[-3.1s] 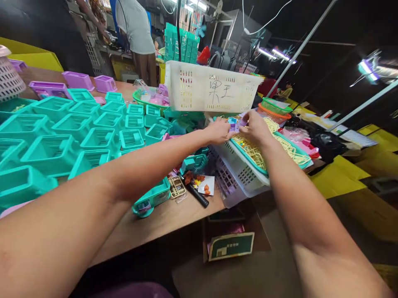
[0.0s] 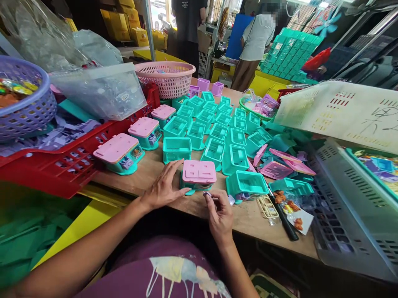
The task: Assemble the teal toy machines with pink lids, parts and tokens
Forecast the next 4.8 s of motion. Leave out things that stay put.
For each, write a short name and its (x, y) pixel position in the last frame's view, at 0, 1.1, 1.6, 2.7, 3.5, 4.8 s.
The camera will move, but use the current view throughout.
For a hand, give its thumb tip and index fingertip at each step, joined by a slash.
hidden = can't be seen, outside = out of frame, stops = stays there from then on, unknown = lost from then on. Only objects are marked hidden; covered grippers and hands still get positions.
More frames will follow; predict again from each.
teal toy machine body: (198, 184) (187, 186) (181, 191) (178, 191) (177, 188) (190, 184)
pink toy lid: (199, 171) (195, 173) (188, 189) (182, 184) (185, 178) (188, 167)
left hand: (188, 187)/(184, 161) (189, 196)/(188, 173) (175, 191)/(189, 170) (177, 194)/(190, 171) (178, 193)/(190, 167) (182, 181)/(177, 157)
right hand: (209, 198)/(207, 197) (192, 184)/(189, 159) (192, 209)/(170, 177) (184, 200)/(170, 171) (186, 195)/(175, 175) (213, 196)/(212, 202)

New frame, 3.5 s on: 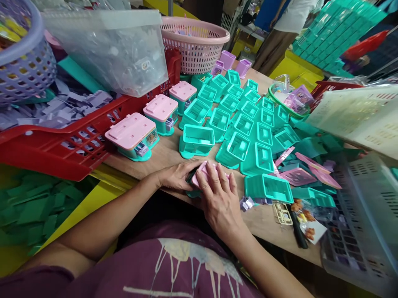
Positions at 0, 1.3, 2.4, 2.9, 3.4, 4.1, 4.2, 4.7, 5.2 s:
teal toy machine body: (195, 184) (212, 183) (216, 183) (216, 181) (217, 182) stops
pink toy lid: (206, 175) (212, 164) (216, 166) (216, 166) (216, 167) (214, 167) (215, 169) stops
lavender plastic chute part: (247, 204) (247, 204) (247, 204) (247, 204) (247, 204) (247, 204) (247, 204) (235, 201) (232, 193)
left hand: (198, 189)/(213, 163) (206, 180)/(199, 151) (210, 179)/(205, 157) (211, 180)/(205, 157) (213, 182)/(206, 159) (214, 187)/(203, 160) (215, 190)/(204, 161) (217, 191)/(205, 161) (214, 188)/(204, 160)
right hand: (207, 194)/(197, 171) (232, 197)/(230, 202) (218, 194)/(218, 189) (218, 192)/(216, 189) (216, 192)/(213, 188) (232, 202)/(233, 196) (249, 210)/(250, 203) (228, 201)/(231, 194) (231, 202)/(234, 189)

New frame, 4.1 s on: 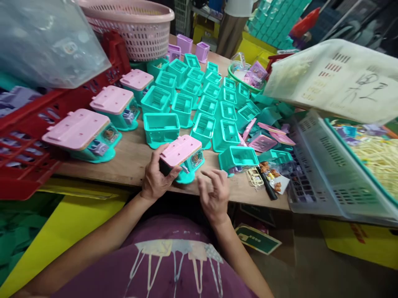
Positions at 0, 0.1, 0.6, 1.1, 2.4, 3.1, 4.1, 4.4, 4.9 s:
lavender plastic chute part: (222, 178) (222, 178) (211, 178) (207, 171) (187, 175) (189, 172) (190, 175) stops
right hand: (204, 178)/(204, 172) (221, 182)/(223, 176) (204, 179)/(206, 173) (206, 179)/(207, 167) (189, 179)/(190, 170) (186, 178)/(193, 170) (188, 182)/(191, 172) (186, 182)/(190, 177) (186, 183)/(190, 177)

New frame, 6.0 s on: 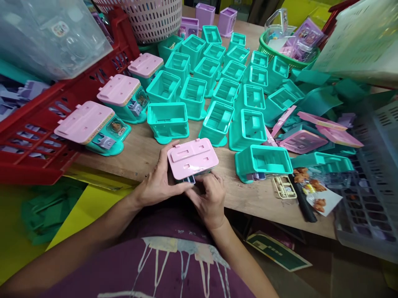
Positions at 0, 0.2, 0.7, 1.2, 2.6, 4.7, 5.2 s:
teal toy machine body: (193, 172) (191, 171) (191, 170) (182, 167) (182, 167) (190, 163) (201, 167)
pink toy lid: (193, 158) (192, 156) (189, 156) (182, 152) (180, 144) (191, 146) (204, 149)
lavender plastic chute part: (190, 179) (190, 178) (192, 176) (182, 172) (173, 169) hidden (187, 169)
left hand: (192, 183)/(180, 142) (192, 190)/(173, 138) (195, 181)/(179, 146) (187, 179)/(178, 140) (174, 167)/(173, 136) (192, 160)/(195, 128) (189, 143)/(194, 120)
right hand: (187, 184)/(195, 182) (191, 186)/(200, 176) (190, 183)/(184, 148) (184, 179)/(182, 144) (174, 165)/(180, 140) (183, 168)/(199, 133) (231, 176)/(229, 158)

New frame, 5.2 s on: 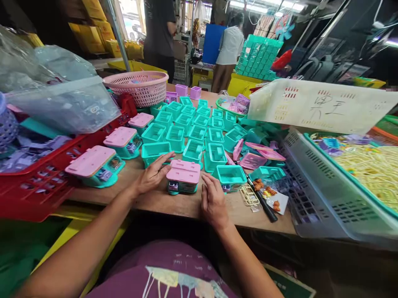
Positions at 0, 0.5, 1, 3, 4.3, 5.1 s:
teal toy machine body: (183, 184) (192, 181) (184, 184) (176, 99) (195, 109) (165, 96)
pink toy lid: (184, 171) (191, 170) (185, 173) (186, 91) (200, 102) (172, 87)
round pink basket: (138, 87) (138, 87) (138, 87) (138, 87) (138, 87) (130, 83)
left hand: (173, 168)/(177, 153) (196, 177)/(200, 164) (193, 183)/(193, 164) (162, 114)/(159, 112) (178, 110)/(169, 105) (167, 81)/(163, 77)
right hand: (205, 188)/(201, 175) (210, 184)/(208, 173) (253, 198)/(250, 194) (175, 97)/(195, 90) (193, 110)/(206, 99) (167, 97)/(180, 82)

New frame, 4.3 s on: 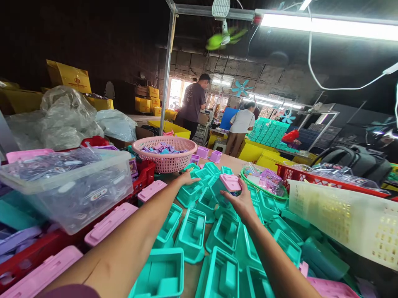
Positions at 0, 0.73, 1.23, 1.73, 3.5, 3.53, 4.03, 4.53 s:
teal toy machine body: (225, 191) (193, 171) (178, 169) (179, 182) hidden hidden hidden hidden
pink toy lid: (231, 182) (202, 161) (186, 161) (179, 173) hidden hidden hidden hidden
empty teal toy shell: hidden hidden hidden hidden (194, 166) (194, 166) (191, 168) (195, 157)
left hand: (200, 179)/(191, 170) (196, 151)/(193, 147) unknown
right hand: (222, 191)/(237, 177) (195, 172)/(211, 156) (177, 172)/(194, 158) (170, 186)/(183, 165) (189, 176)/(191, 172) (190, 176)/(192, 171) (192, 178)/(194, 173) (204, 177)/(203, 167)

